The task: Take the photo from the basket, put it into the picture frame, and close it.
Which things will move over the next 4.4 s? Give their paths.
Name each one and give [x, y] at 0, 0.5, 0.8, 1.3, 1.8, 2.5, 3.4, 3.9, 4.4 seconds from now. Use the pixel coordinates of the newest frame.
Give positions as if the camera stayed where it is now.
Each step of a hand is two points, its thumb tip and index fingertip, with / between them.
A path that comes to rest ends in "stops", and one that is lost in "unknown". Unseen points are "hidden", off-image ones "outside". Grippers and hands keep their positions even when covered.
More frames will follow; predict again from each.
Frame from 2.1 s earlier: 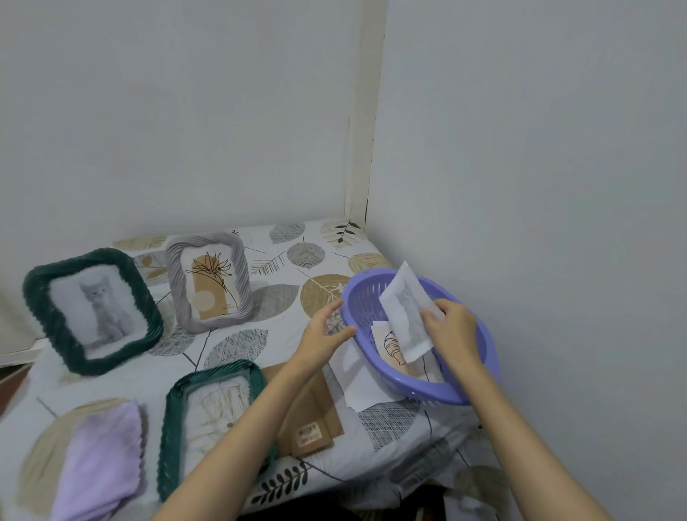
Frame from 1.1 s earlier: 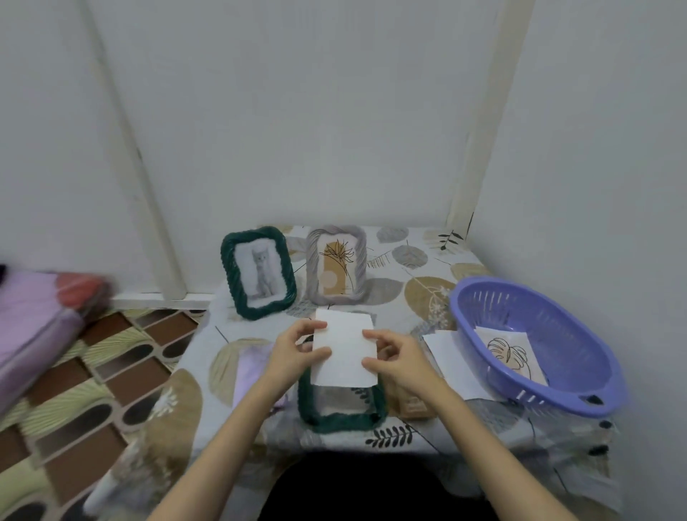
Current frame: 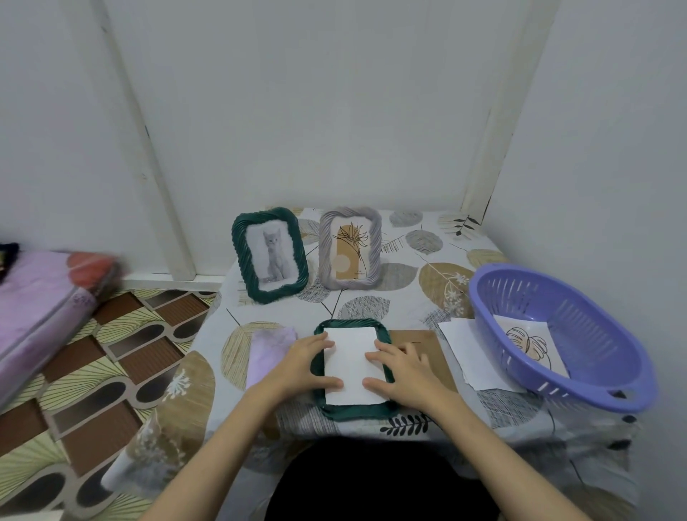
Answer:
green picture frame: [354, 368] [354, 368] [354, 368] [354, 368] [368, 373] [364, 371] [366, 372] [373, 372] [372, 372]
brown cardboard frame backing: [422, 360] [417, 365] [418, 362] [420, 342] [378, 370] [365, 369] [365, 368] [373, 370] [373, 371]
left hand: [342, 382]/[334, 340] [344, 388]/[336, 337] [338, 379]/[331, 336] [335, 389]/[327, 343] [348, 389]/[327, 329] [345, 393]/[330, 336] [359, 386]/[335, 339] [363, 387]/[338, 336] [382, 398]/[366, 347]
right hand: [362, 379]/[364, 351] [407, 347]/[423, 332] [402, 361]/[429, 362] [411, 339]/[433, 326] [369, 367]/[376, 343] [357, 363]/[367, 342] [351, 367]/[364, 345] [405, 386]/[389, 353] [406, 403]/[401, 376]

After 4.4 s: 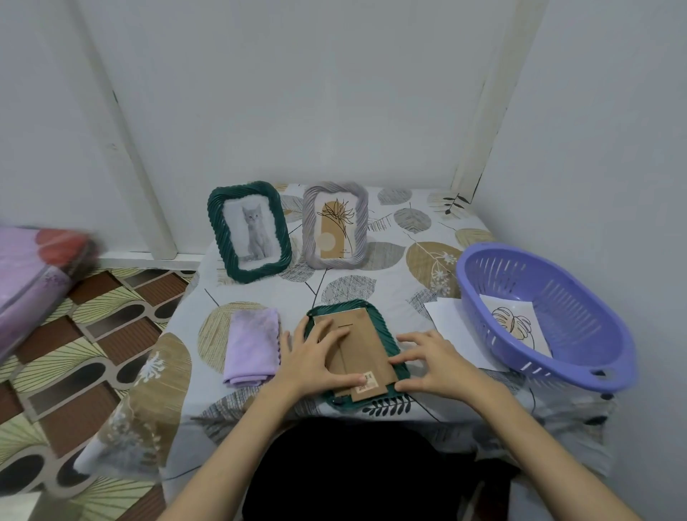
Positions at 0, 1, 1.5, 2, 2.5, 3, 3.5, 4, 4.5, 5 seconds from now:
left hand: [365, 379]/[350, 327] [364, 379]/[350, 329] [352, 379]/[353, 327] [330, 393]/[330, 349] [331, 385]/[330, 351] [331, 382]/[329, 352] [332, 321]/[321, 298] [335, 322]/[326, 299] [335, 324]/[328, 307] [336, 323]/[329, 307]
right hand: [390, 383]/[385, 356] [389, 370]/[387, 366] [368, 376]/[364, 351] [359, 381]/[358, 360] [360, 382]/[357, 361] [360, 382]/[358, 361] [359, 381]/[358, 359] [372, 318]/[379, 297] [369, 314]/[371, 305] [371, 315]/[371, 306]

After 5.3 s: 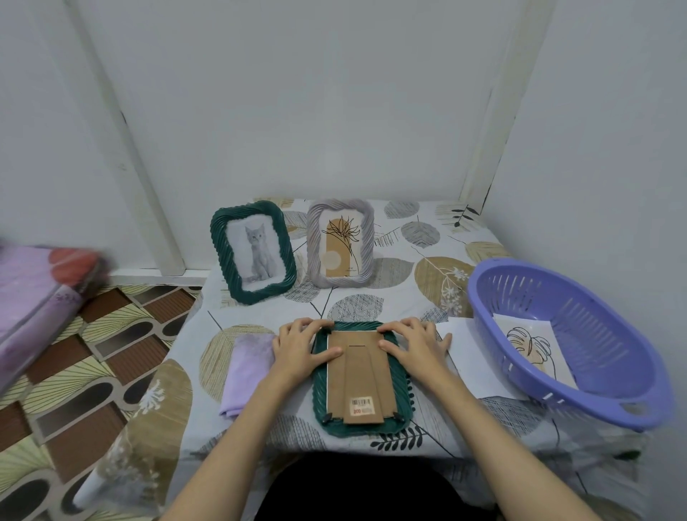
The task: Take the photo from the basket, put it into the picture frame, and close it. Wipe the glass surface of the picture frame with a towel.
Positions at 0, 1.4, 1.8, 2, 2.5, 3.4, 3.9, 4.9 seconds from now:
cat photo: hidden [389, 365] [368, 372] [364, 376] [357, 378] stops
green picture frame: [362, 378] [389, 360] [369, 370] [365, 377] stops
lilac towel: [248, 372] [248, 372] [248, 372] [248, 372] [259, 373] [392, 340] [364, 363] [343, 343]
left hand: [342, 347]/[334, 322] [335, 311]/[362, 309] [349, 389]/[326, 343] [342, 388]/[325, 342] [262, 367]/[259, 340] [322, 345]/[326, 324] [334, 361]/[323, 327] [341, 414]/[326, 330]
right hand: [378, 338]/[378, 328] [396, 340]/[387, 295] [390, 365]/[397, 327] [391, 374]/[398, 340] [387, 377]/[394, 344] [396, 345]/[378, 315] [365, 363]/[370, 333] [346, 339]/[344, 324]

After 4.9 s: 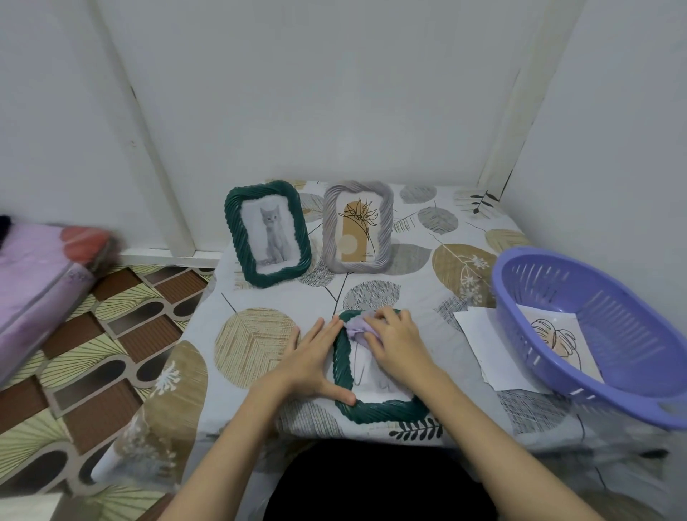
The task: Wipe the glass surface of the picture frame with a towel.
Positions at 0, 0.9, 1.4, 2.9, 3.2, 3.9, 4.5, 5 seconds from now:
lilac towel: [362, 330] [360, 328] [363, 345] [384, 387] [373, 330] [360, 343] [369, 361] [364, 368]
left hand: [359, 402]/[342, 316] [356, 398]/[339, 320] [358, 421]/[343, 338] [361, 421]/[348, 338] [361, 421]/[347, 338] [363, 420]/[340, 332] stops
right hand: [363, 325]/[361, 311] [367, 325]/[357, 310] [371, 344]/[357, 332] [403, 399]/[388, 393] [374, 323]/[365, 315] [372, 341]/[358, 330] [377, 360]/[365, 348] [368, 373]/[351, 369]

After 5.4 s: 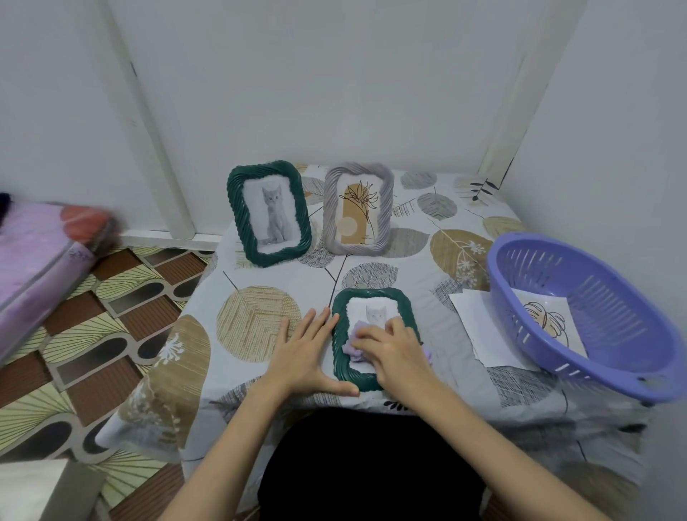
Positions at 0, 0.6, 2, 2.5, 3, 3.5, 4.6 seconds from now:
cat photo: [374, 320] [374, 320] [374, 320] [374, 320] [374, 320] hidden [394, 324]
green picture frame: [376, 339] [376, 339] [376, 339] [376, 339] [376, 339] [376, 339] [387, 323]
lilac towel: [359, 343] [391, 349] [391, 348] [347, 311] [373, 352] [333, 328] [257, 327]
left hand: [357, 390]/[335, 310] [357, 392]/[336, 310] [358, 391]/[337, 309] [359, 391]/[336, 308] [338, 324]/[324, 292] [330, 332]/[300, 273] [351, 307]/[334, 276]
right hand: [367, 358]/[350, 350] [405, 364]/[390, 354] [417, 364]/[393, 346] [358, 315]/[345, 307] [378, 345]/[382, 318] [354, 322]/[348, 300] [433, 341]/[444, 298]

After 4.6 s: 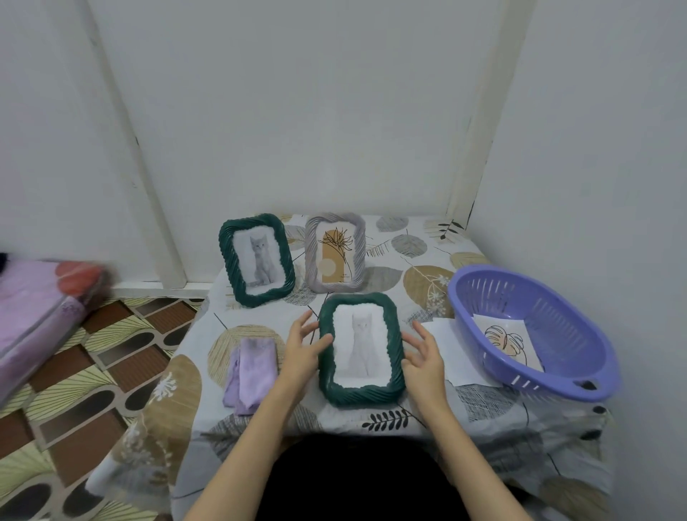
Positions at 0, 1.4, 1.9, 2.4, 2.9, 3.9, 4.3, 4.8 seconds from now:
cat photo: [361, 345] [406, 244] [413, 260] stops
green picture frame: [361, 349] [406, 246] [413, 263] stops
purple plastic basket: [531, 331] [531, 331] [531, 331] [531, 331] [531, 331] [527, 331] [553, 313] [528, 324]
stack of white paper sheets: [458, 351] [458, 351] [458, 351] [458, 351] [458, 351] [462, 355] [469, 347] [419, 309]
left hand: [329, 337]/[314, 310] [377, 242]/[374, 209] [377, 274]/[386, 247] [385, 280]/[382, 246] [393, 280]/[396, 260] [451, 348]/[444, 308] [452, 352]/[453, 303] [403, 306]/[396, 269]
right hand: [404, 364]/[411, 324] [450, 214]/[429, 211] [448, 236]/[432, 236] [438, 233]/[423, 233] [467, 241]/[464, 234] [597, 346]/[586, 316] [618, 343]/[618, 317] [599, 342]/[595, 314]

